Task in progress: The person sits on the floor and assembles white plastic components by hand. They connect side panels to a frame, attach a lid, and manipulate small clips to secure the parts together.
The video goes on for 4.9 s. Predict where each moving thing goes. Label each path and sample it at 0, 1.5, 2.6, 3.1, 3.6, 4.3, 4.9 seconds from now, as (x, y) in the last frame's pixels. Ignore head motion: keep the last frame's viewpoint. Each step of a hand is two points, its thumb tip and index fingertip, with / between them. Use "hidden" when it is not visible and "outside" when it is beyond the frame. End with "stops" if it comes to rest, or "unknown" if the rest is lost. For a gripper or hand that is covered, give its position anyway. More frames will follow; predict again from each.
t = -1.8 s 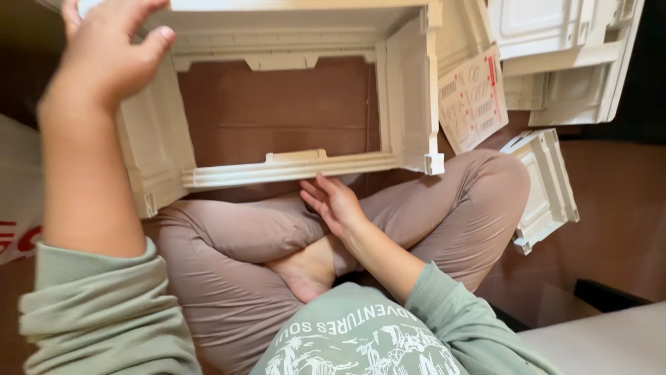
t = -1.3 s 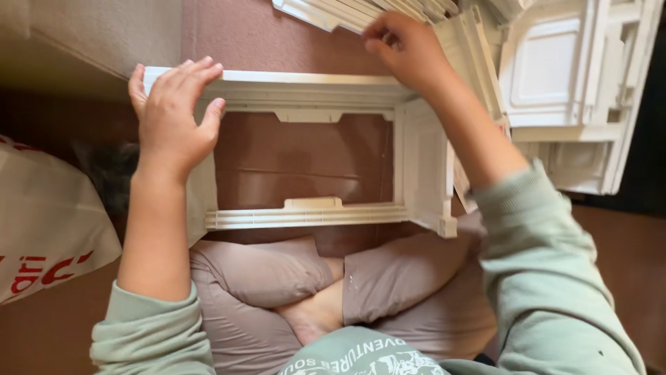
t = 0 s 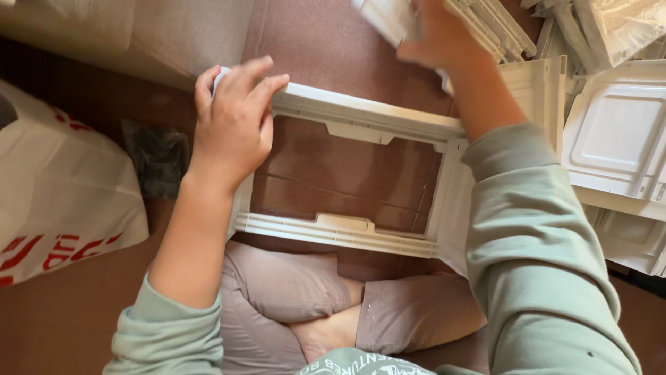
white plastic box frame with side panels: (343, 167) (356, 187) (353, 180) (354, 179) (365, 183) (365, 178) (363, 177)
white ribbed plastic rail with latch tab: (406, 31) (395, 122) (394, 124) (396, 122) (397, 127) (370, 111) (366, 105)
left hand: (265, 107)/(284, 80) (216, 100)/(233, 57) (223, 84)/(236, 83) (252, 98)/(241, 67) (283, 114)/(250, 73) (241, 111)/(228, 64) (232, 109)/(219, 64)
right hand: (404, 51)/(417, 16) (436, 157)/(431, 110) (431, 165)/(417, 116) (431, 166)/(417, 114) (414, 161)/(397, 125) (541, 140)/(538, 120) (540, 122)/(534, 125)

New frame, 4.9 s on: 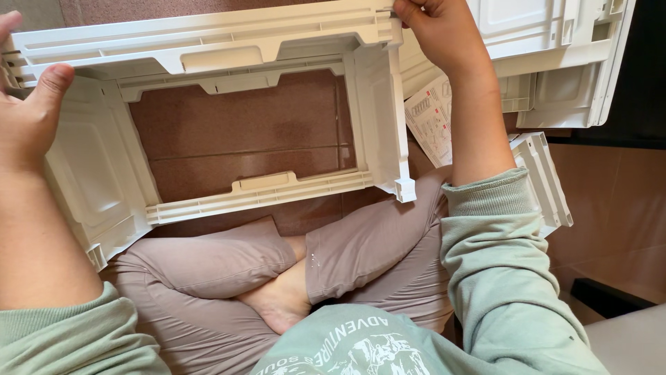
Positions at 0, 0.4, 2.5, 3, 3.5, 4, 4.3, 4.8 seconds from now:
white ribbed plastic rail with latch tab: (208, 40) (207, 42) (228, 39) (219, 38) outside outside (434, 9) outside
right hand: (397, 2)/(396, 8) (385, 33)/(391, 4) (351, 39)/outside (353, 40)/outside (449, 3)/outside (435, 12)/outside outside/(434, 15) (431, 2)/outside

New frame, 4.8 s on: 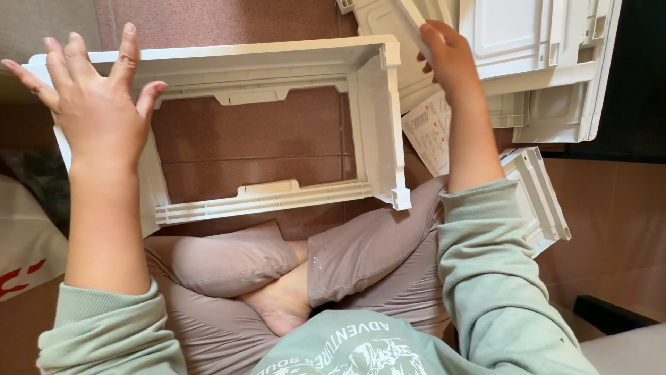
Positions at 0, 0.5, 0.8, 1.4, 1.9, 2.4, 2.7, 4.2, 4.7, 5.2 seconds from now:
white plastic box frame with side panels: (248, 127) (246, 126) (250, 118) (257, 108) (256, 113) (252, 114) (256, 112) (251, 144) (254, 135) (257, 122)
white ribbed plastic rail with latch tab: (414, 19) (394, 28) (396, 19) stops
left hand: (156, 91)/(131, 39) (165, 92)/(138, 43) (161, 100)/(142, 64) (165, 105)/(151, 62) (304, 78)/(310, 24) (355, 47)/(369, 28) (353, 49)/(372, 30) unknown
right hand: (425, 29)/(420, 26) (407, 29)/(409, 21) (396, 30)/(395, 33) (401, 40)/(402, 27) (400, 63)/(415, 25) (394, 66)/(399, 33) (393, 66)/(398, 30) (398, 83)/(394, 72) unknown

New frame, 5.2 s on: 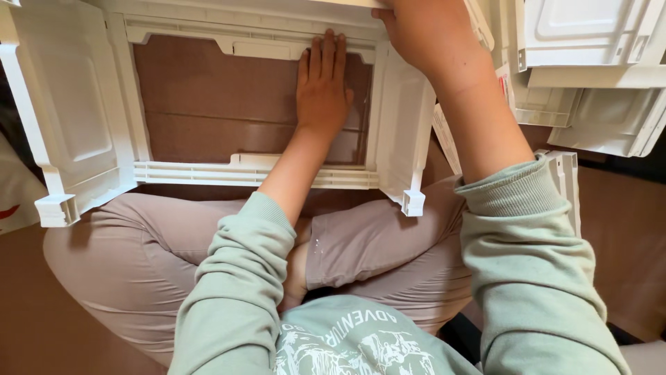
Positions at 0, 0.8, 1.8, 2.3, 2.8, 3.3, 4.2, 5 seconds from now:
white plastic box frame with side panels: (248, 85) (253, 89) (256, 105) (257, 103) (241, 101) (241, 104) (472, 239) outside
left hand: (345, 90)/(338, 37) (346, 88)/(346, 40) (260, 81)/(227, 35) (237, 81)/(207, 30) (232, 75)/(190, 22) (369, 30)/(386, 7) (387, 288)/(407, 339) outside
right hand: (385, 14)/(387, 5) (388, 19)/(375, 12) (392, 37)/(390, 39) (383, 41)/(395, 28) (406, 44)/(421, 19) (394, 92)/(424, 63) (478, 326)/(606, 362) outside

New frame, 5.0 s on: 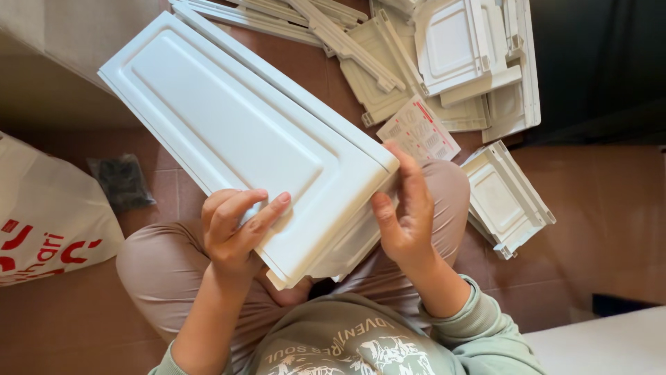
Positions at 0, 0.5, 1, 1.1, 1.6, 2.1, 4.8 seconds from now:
white plastic box frame with side panels: (260, 156) (259, 153) (241, 154) (247, 153) (239, 136) (240, 143) (267, 123)
left hand: (284, 217)/(286, 196) (271, 216)/(276, 195) (268, 227)/(269, 213) (268, 230)/(270, 214) (242, 214)/(198, 180) (282, 230)/(229, 191) unknown
right hand: (377, 200)/(400, 155) (353, 209)/(368, 173) (361, 197)/(346, 169) (348, 165)/(339, 135) (325, 159)/(306, 122) (334, 152)/(310, 115) (341, 48)/(341, 56)

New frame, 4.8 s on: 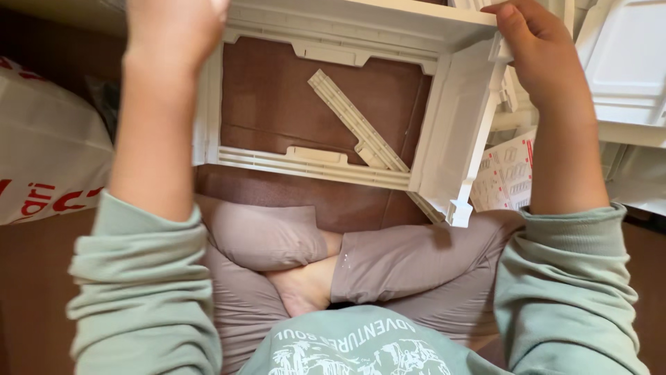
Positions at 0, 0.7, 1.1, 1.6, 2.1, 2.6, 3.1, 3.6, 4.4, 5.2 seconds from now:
white plastic box frame with side panels: (333, 94) hidden hidden (319, 115) (318, 114) (315, 108) (316, 105) (317, 107) (322, 117) (326, 116)
white ribbed plastic rail with latch tab: (369, 141) (369, 141) (372, 143) (314, 152) (662, 176) (520, 91) (514, 103) stops
white ribbed plastic rail with latch tab: (508, 83) (508, 83) (508, 83) (508, 83) (508, 83) (508, 83) (508, 83) (508, 83) (343, 42) (316, 54)
right hand: (505, 10)/(488, 12) (494, 74)/(525, 54) (341, 137)/(357, 109) (281, 142)/(276, 103) outside (509, 74)/(546, 49) (513, 67)/(552, 19) (508, 51)/(522, 25) (486, 58)/(493, 25) (449, 77)/(443, 44)

